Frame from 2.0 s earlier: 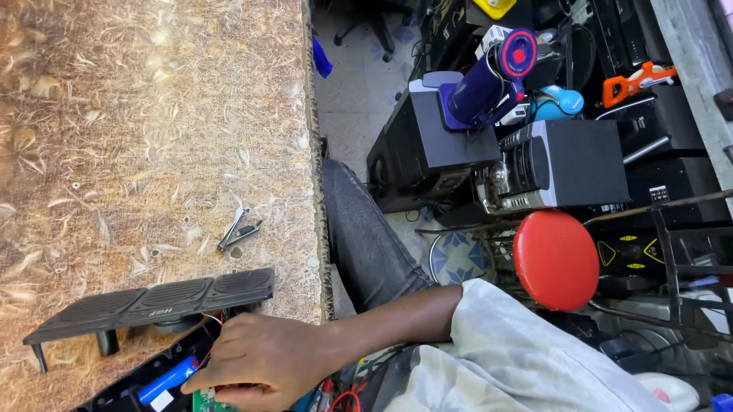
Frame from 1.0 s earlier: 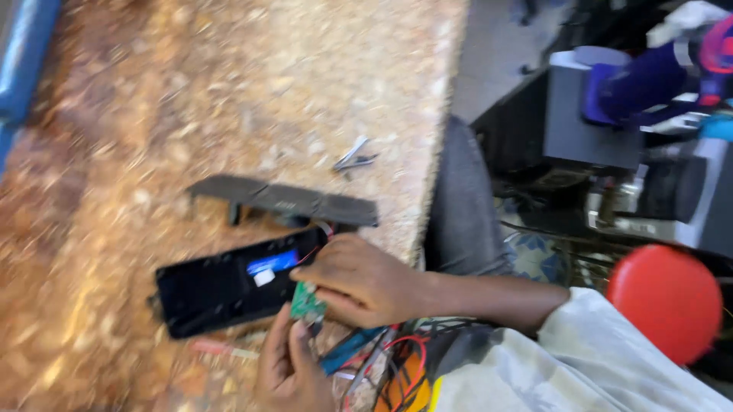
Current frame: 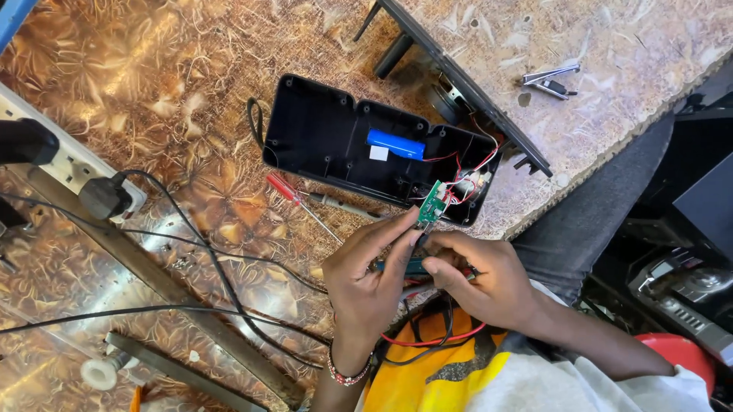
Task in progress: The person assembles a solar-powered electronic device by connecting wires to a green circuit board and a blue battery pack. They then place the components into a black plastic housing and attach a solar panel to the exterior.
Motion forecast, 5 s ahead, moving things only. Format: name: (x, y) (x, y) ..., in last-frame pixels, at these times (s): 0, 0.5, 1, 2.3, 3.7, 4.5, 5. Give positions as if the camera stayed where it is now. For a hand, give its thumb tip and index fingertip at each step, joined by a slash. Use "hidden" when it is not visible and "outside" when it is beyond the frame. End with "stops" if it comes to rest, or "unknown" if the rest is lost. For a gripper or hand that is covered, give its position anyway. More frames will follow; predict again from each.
green circuit board: (432, 206) (441, 211) (462, 219) (443, 208) (459, 220) stops
thin black charging cable: (419, 246) (430, 247) (453, 264) (444, 270) (408, 224) stops
left hand: (414, 239)/(412, 212) (425, 240)/(423, 217) (427, 238)/(441, 223) (428, 227)/(430, 213) (315, 236)/(326, 220) (202, 344)/(237, 308) (196, 360)/(227, 320)
right hand: (428, 264)/(424, 256) (425, 261)/(424, 247) (451, 255)/(436, 270) (425, 275)/(431, 270) (503, 198)/(494, 186) (336, 311)/(311, 298) (322, 316)/(315, 300)

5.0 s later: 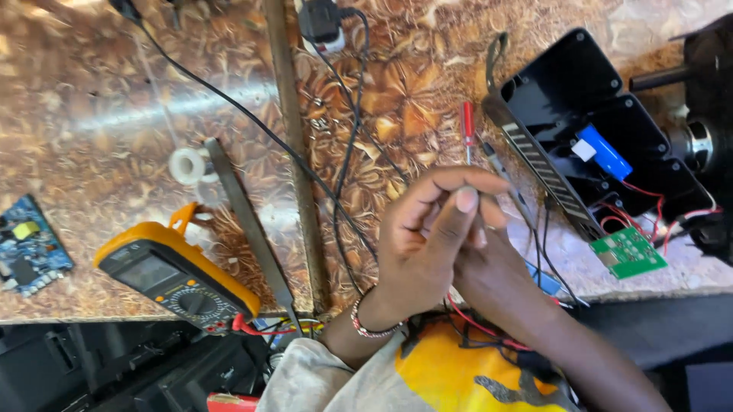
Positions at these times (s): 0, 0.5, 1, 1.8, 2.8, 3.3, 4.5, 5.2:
green circuit board: (628, 253) (628, 253) (628, 253) (628, 253) (620, 264) (669, 255) (655, 258) (655, 258)
black plastic housing with solar panel: (596, 149) (596, 149) (596, 149) (596, 149) (571, 158) (566, 163) (573, 160) (565, 182)
black button pad: hidden hidden (562, 251) (650, 297) (646, 307) (713, 275) (661, 283) (592, 253)
left hand: (469, 198)/(499, 185) (443, 187)/(473, 183) (583, 250)/(586, 221) (634, 299)/(655, 290) (601, 240)/(606, 219) (591, 239)/(596, 220) (580, 237)/(604, 224) (516, 237)/(573, 217)
right hand: (441, 252)/(437, 235) (437, 263)/(459, 264) (572, 266)/(564, 262) (609, 315)/(626, 286) (607, 285)/(610, 271) (685, 263)/(687, 256) (684, 301)/(689, 288) (617, 250)/(632, 252)

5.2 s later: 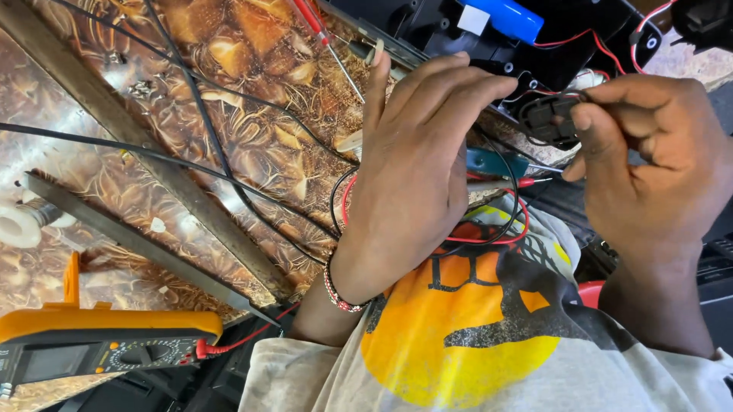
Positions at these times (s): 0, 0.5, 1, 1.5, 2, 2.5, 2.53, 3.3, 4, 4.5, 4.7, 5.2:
black plastic housing with solar panel: (493, 29) (522, 69) (521, 53) outside outside outside outside outside outside outside outside outside
black button pad: (552, 118) (567, 111) (549, 117) (558, 106) (544, 100) (537, 102) (538, 102) (545, 94) hidden hidden hidden hidden
left hand: (445, 143)/(509, 85) (449, 142)/(503, 88) (477, 121)/(508, 87) (504, 102)/(519, 70) (514, 90)/(524, 61) (518, 90)/(526, 57) (518, 90)/(525, 58) (515, 92)/(524, 60) (522, 100)/(524, 63) (509, 89)/(524, 64) (506, 78)/(527, 59) (496, 76)/(515, 45)
right hand: (584, 101)/(605, 96) (608, 92)/(610, 84) (563, 114)/(569, 103) (573, 107)/(590, 83) (563, 122)/(576, 87) (560, 134)/(572, 91) (563, 135)/(573, 91) (591, 125)/(583, 95) (522, 170)/(537, 106) (556, 143)/(534, 110) (573, 160)/(534, 112) (549, 115)/(537, 86)

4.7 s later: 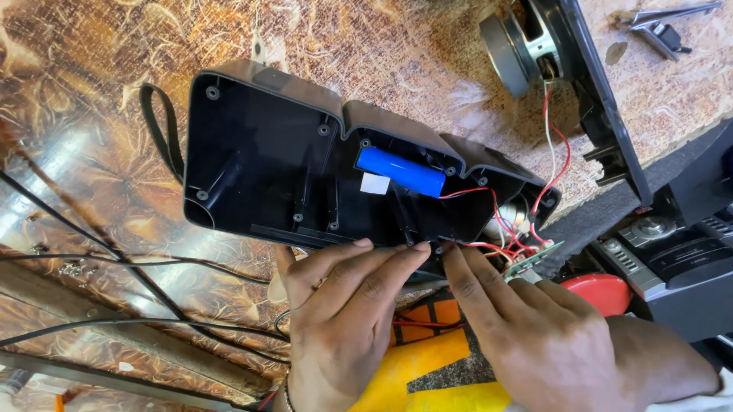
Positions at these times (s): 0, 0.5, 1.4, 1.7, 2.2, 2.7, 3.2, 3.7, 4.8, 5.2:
black plastic housing with solar panel: (366, 177) (360, 182) (437, 254) (441, 249) (441, 253) (426, 219) (443, 236) (439, 229) (460, 228) (460, 226)
left hand: (403, 267)/(421, 246) (388, 280)/(393, 271) (393, 303)/(399, 275) (372, 285)/(398, 272) (370, 301)/(398, 295) (407, 312)/(406, 269) (421, 298)/(401, 278) (428, 304)/(424, 264) (432, 298)/(401, 216) (428, 293)/(397, 215)
right hand: (496, 296)/(453, 249) (468, 252)/(453, 221) (479, 248)/(453, 215) (482, 245)/(458, 210) (484, 234)/(469, 206) (504, 228)/(502, 180) (504, 235)/(506, 241) (501, 237)/(486, 184) (494, 252)/(497, 184) (488, 226)/(514, 246)

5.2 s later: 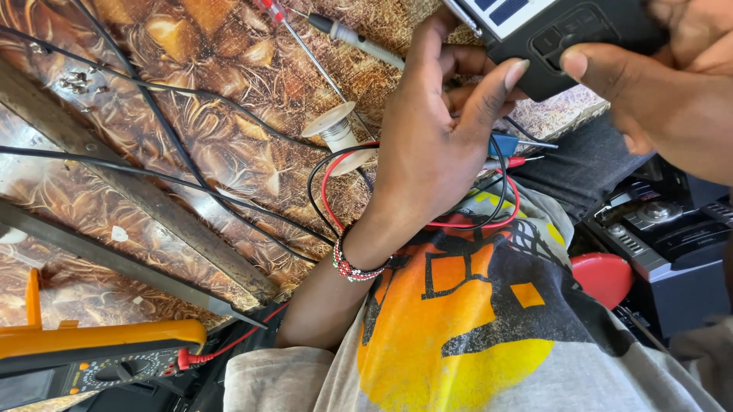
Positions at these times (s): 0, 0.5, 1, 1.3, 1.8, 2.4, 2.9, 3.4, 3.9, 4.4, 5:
black plastic housing with solar panel: (544, 25) (534, 23) (531, 21) (531, 5) outside outside outside outside outside outside outside
black button pad: (569, 34) (563, 37) (565, 34) (591, 18) outside (689, 3) outside outside (560, 51) (560, 49) (558, 59)
left hand: (516, 68)/(474, 9) (516, 69)/(476, 18) (510, 67)/(465, 8) (515, 68)/(475, 9) (516, 63)/(488, 17) (522, 62)/(485, 9) (519, 61)/(493, 16) (525, 63)/(492, 33) (527, 67)/(493, 27) (524, 69)/(491, 32) (530, 72)/(494, 32)
right hand: (565, 48)/(588, 83) (602, 33)/(607, 13) (626, 29)/outside (642, 18)/outside outside (609, 48)/(640, 13) (672, 5)/(661, 9) outside (618, 17)/outside (606, 39)/(585, 2) (600, 42)/(592, 12)

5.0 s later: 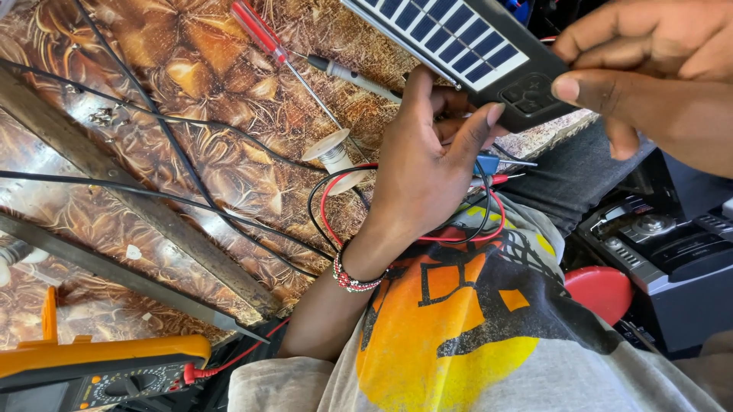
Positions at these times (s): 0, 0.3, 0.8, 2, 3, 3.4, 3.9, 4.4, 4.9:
black plastic housing with solar panel: (460, 40) (462, 39) (475, 42) (495, 42) (493, 38) (488, 40) outside outside outside
black button pad: (528, 93) (528, 95) (532, 100) (533, 102) (521, 96) (510, 97) hidden hidden hidden
left hand: (498, 108)/(468, 74) (498, 110)/(470, 81) (501, 111)/(479, 89) (501, 111)/(492, 69) (487, 108)/(465, 53) (476, 103)/(469, 59) (499, 73)/(490, 78) (476, 85)/(476, 71) (493, 91)/(445, 126)
right hand: (560, 79)/(554, 53) (561, 85)/(549, 53) (556, 103)/(525, 81) (539, 117)/(531, 107) (531, 95)/(512, 81) (523, 79)/(552, 56) (507, 135)/(521, 63) (485, 151)/(507, 102) (526, 185)/(552, 131)

